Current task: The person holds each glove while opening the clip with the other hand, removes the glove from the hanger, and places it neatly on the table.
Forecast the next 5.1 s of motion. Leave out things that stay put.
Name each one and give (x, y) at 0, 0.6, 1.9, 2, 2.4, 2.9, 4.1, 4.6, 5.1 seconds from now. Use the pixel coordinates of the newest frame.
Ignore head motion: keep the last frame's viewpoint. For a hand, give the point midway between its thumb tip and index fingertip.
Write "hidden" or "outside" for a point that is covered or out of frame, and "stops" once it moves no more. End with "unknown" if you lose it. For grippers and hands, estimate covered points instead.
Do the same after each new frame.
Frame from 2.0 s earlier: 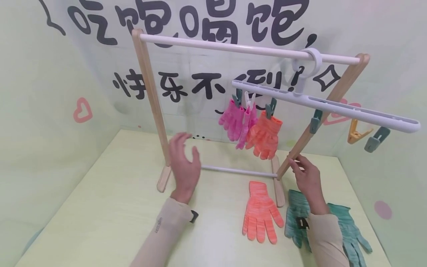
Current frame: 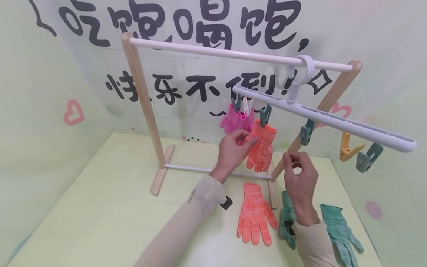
orange knit glove: (262, 146) (259, 146) (220, 209) (218, 214) (217, 218) stops
left hand: (249, 138) (249, 139) (211, 191) (208, 196) (206, 200) stops
right hand: (279, 155) (259, 122) (257, 116) (257, 116) (258, 118) (261, 120) (280, 162) stops

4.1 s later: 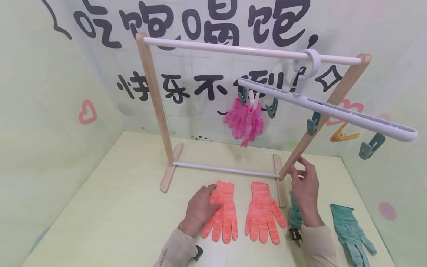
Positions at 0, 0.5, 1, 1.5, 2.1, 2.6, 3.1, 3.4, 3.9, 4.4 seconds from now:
pink knit glove: (253, 124) (253, 124) (253, 124) (253, 124) (254, 123) (258, 131) (255, 136) (253, 137) (252, 140) (249, 144)
left hand: (212, 196) (212, 197) (213, 196) (222, 174) (245, 125) (242, 128) (239, 134) (238, 136) (237, 140) (237, 141)
right hand: (289, 161) (285, 161) (285, 160) (286, 160) (285, 160) (285, 160) (285, 159) (289, 160) (266, 135) (249, 113)

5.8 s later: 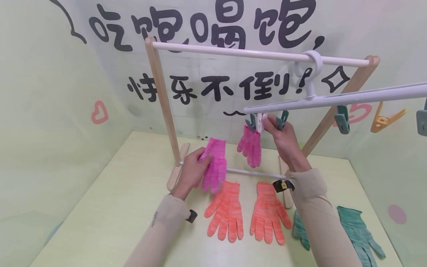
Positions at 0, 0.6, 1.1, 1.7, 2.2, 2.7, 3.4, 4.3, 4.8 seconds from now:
pink knit glove: (214, 165) (194, 192) (194, 191) (195, 192) (195, 192) (190, 197) stops
pink knit glove: (250, 146) (250, 146) (250, 146) (250, 146) (250, 146) (250, 146) (248, 150) (242, 153) (235, 157)
left hand: (205, 158) (186, 180) (186, 185) (188, 192) (186, 189) (213, 149) (239, 139) (233, 143) (229, 144)
right hand: (255, 118) (255, 118) (256, 119) (258, 118) (256, 119) (253, 120) (254, 122) (238, 126) (238, 125)

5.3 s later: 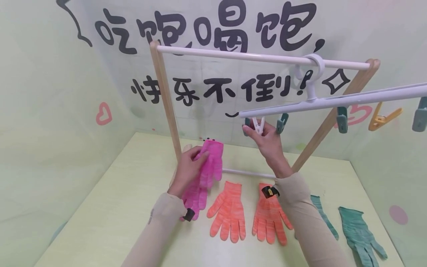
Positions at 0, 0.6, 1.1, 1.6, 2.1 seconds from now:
pink knit glove: (210, 162) (186, 174) (164, 182) (149, 192) (146, 195)
white hanger with clips: (312, 104) (298, 99) stops
left hand: (203, 151) (177, 161) (156, 166) (143, 175) (140, 182)
right hand: (239, 128) (258, 134) (286, 155) (294, 170) (292, 178)

